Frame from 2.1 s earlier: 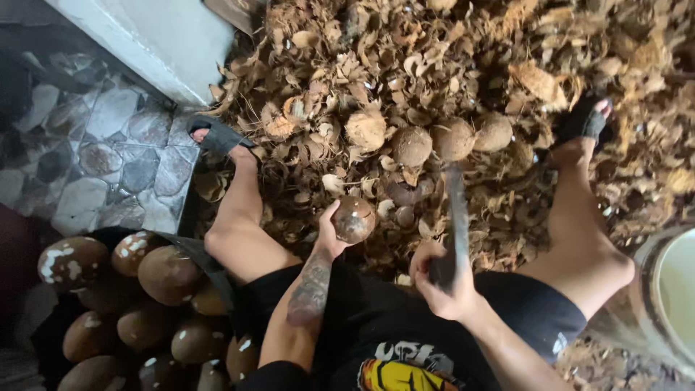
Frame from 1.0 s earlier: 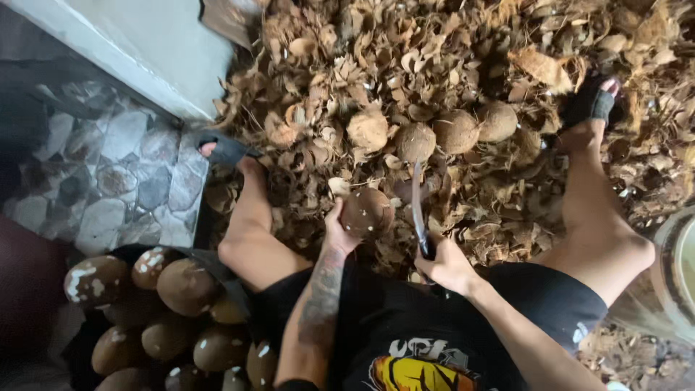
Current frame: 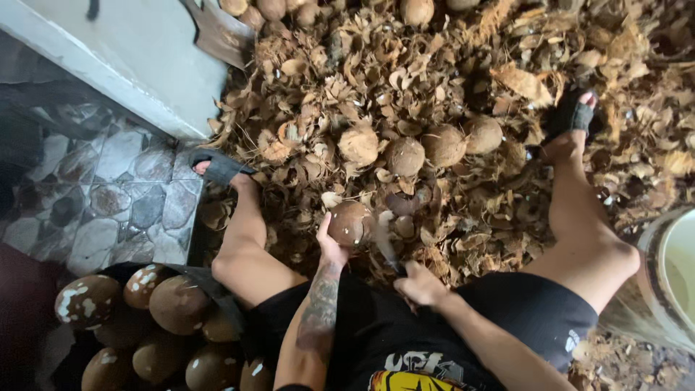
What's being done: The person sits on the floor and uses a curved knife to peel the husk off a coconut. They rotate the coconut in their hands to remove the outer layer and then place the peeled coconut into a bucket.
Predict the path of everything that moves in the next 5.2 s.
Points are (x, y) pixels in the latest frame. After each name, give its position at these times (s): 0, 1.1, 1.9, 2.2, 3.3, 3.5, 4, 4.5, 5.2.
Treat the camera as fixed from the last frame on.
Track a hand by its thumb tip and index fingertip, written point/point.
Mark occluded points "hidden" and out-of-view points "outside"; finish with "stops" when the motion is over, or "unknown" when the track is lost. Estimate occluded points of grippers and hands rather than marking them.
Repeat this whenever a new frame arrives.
curved knife: (388, 248) (405, 252) (380, 249) (401, 226) (402, 238) (407, 216) (402, 223) (414, 255) (387, 242)
left hand: (329, 213)/(341, 212) (330, 216)/(351, 214) (335, 212)/(346, 220) (337, 215)/(356, 218) (325, 212)/(340, 210) (326, 211)/(341, 216) (317, 215)/(335, 212) (312, 214)/(328, 210) (326, 211)/(346, 210)
right hand: (389, 299)/(400, 298) (407, 289)/(408, 277) (398, 291)/(403, 283) (403, 281)/(414, 289) (410, 283)/(416, 298) (408, 280)/(412, 278) (413, 270)/(422, 283) (410, 283)/(414, 298) (400, 292)/(413, 294)

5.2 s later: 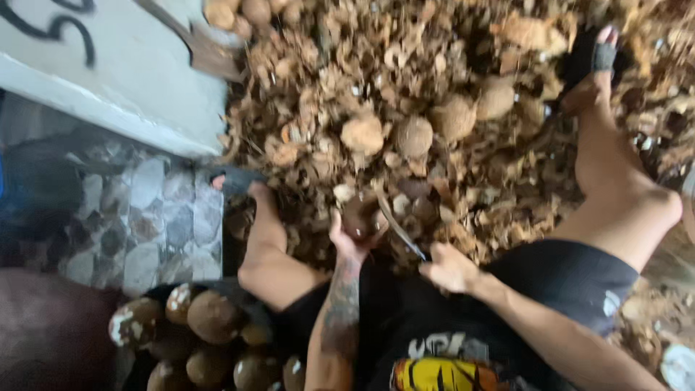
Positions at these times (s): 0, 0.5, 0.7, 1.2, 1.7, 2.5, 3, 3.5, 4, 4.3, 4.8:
smooth brown coconut with white spots: (362, 217) (365, 218) (366, 219) (356, 211) (361, 213) (356, 214) (357, 219) (368, 223) (376, 230) (381, 222) (302, 233)
curved knife: (402, 231) (471, 234) (415, 232) (425, 204) (430, 292) (415, 218) (416, 219) (456, 187) (474, 189) stops
left hand: (337, 209)/(358, 204) (345, 209)/(356, 207) (353, 207)/(360, 204) (330, 214)/(344, 207) (337, 209)/(356, 201) (332, 210)/(353, 204) (331, 211)/(359, 210) (348, 211)/(365, 213) (360, 213)/(375, 217) (364, 196)/(368, 220) (270, 247)/(217, 229)
right hand: (421, 281)/(436, 281) (411, 276)/(415, 282) (426, 271)/(431, 264) (407, 258)/(413, 256) (418, 280)/(418, 272) (425, 268)/(438, 268) (425, 267)/(436, 265) (439, 219)/(461, 215) (465, 222)/(467, 232) (413, 211)/(414, 206) (322, 246)/(325, 212)

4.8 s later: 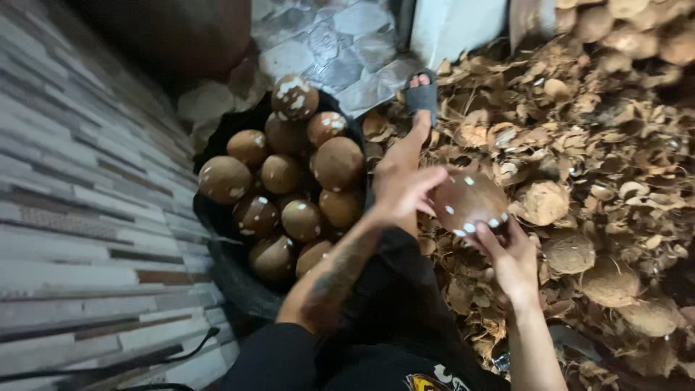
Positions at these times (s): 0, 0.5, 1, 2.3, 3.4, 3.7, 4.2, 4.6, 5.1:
smooth brown coconut with white spots: (469, 203) (327, 202) (331, 226) stops
tan fibrous coconut: (542, 203) (542, 203) (542, 203) (540, 201) (531, 244) (521, 262) (482, 273) (478, 298) (501, 286)
left hand: (443, 181)/(422, 121) (282, 163)/(318, 176) (284, 176)/(321, 200) (534, 204)/(527, 179) (537, 236)/(518, 225) (578, 209)/(573, 221) (483, 242)/(488, 256) (489, 272)/(496, 285) (498, 263)/(507, 272)
right hand: (477, 231)/(493, 212) (338, 236)/(349, 205) (363, 230)/(355, 217) (535, 329)/(526, 324) (524, 264)/(550, 255) (567, 293)/(529, 268) (554, 305)/(553, 299) (527, 269)/(508, 268) (646, 291)/(586, 281)

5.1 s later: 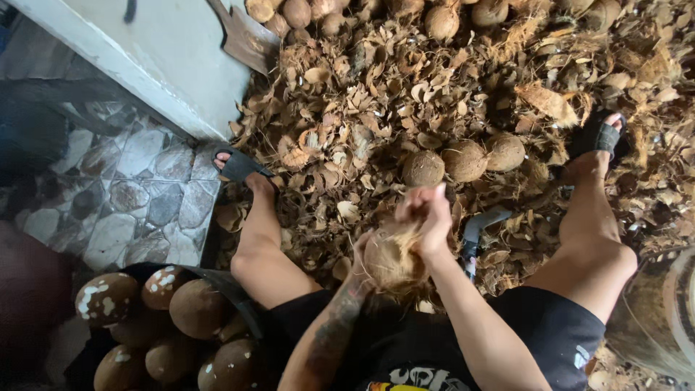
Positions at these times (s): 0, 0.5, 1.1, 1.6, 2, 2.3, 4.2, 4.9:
curved knife: (472, 230) (472, 230) (472, 230) (472, 230) (472, 230) (472, 230) (470, 245) (443, 247)
tan fibrous coconut: (393, 258) (406, 250) (425, 242) (435, 205) (444, 206) (421, 216) (342, 232) (364, 229)
strip of coconut husk: (409, 232) (431, 207) (443, 167) (517, 89) (481, 122) (481, 130) (546, 144) (546, 144)
left hand: (382, 239)/(395, 238) (397, 233)/(427, 213) (412, 221)/(433, 199) (404, 200)/(428, 192) (416, 187)/(436, 180) (415, 199)/(417, 181) (260, 237)/(279, 204) (336, 223)/(361, 219)
right hand: (446, 186)/(418, 211) (500, 151)/(448, 175) (518, 117)/(478, 124) (580, 86)/(574, 77) (534, 67)/(512, 80) (434, 146)/(429, 161) (461, 279)/(455, 270) (424, 293)/(430, 294)

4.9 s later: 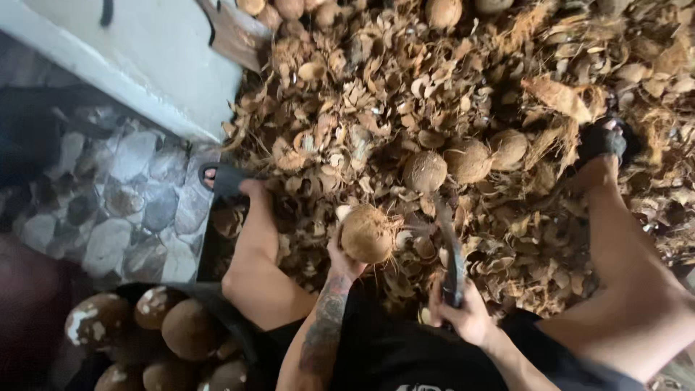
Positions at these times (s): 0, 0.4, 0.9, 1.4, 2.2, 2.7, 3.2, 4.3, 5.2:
curved knife: (452, 258) (414, 275) (411, 269) (430, 261) (475, 321) (410, 277) (483, 298) (448, 316) (400, 290)
left hand: (338, 230)/(364, 224) (347, 233)/(367, 230) (352, 234)/(371, 229) (353, 236)/(371, 228) (346, 232)/(373, 223) (345, 228)/(377, 219) (351, 231)/(376, 226) (350, 231)/(372, 227) (340, 232)/(371, 225)
right hand: (432, 308)/(438, 308) (423, 318)/(424, 315) (421, 322)/(428, 326) (437, 323)/(434, 325) (423, 327)/(423, 336) (419, 337)/(410, 327) (431, 322)/(433, 330) (432, 361)/(435, 367) (414, 355)/(405, 339)

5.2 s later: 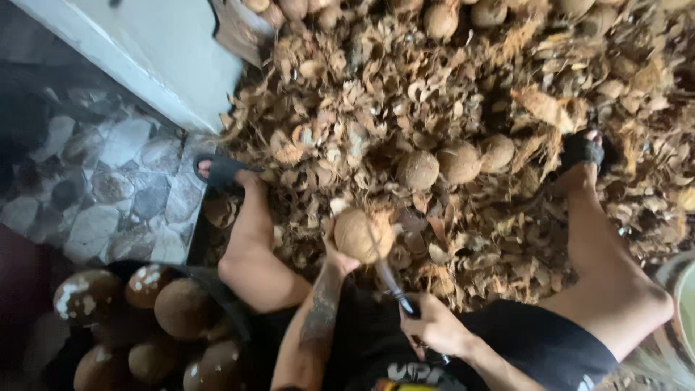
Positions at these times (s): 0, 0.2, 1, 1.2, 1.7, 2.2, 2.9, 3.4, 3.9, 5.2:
curved knife: (389, 277) (478, 318) (397, 281) (421, 251) (443, 252) (409, 264) (424, 266) (406, 263) (537, 336) (413, 267)
left hand: (334, 218)/(364, 214) (336, 218)/(360, 213) (341, 220)/(356, 214) (342, 218)/(360, 213) (328, 215)/(359, 210) (336, 223)/(358, 218) (329, 223)/(359, 214) (335, 223)/(352, 214) (346, 225)/(362, 220) (352, 222)/(362, 215)
right hand: (402, 333)/(393, 319) (422, 333)/(437, 281) (419, 307)/(423, 308) (426, 298)/(434, 312) (433, 302)/(440, 314) (421, 305)/(427, 312) (427, 304)/(426, 298) (415, 305)/(423, 309) (438, 306)/(439, 323) (416, 304)/(420, 309)

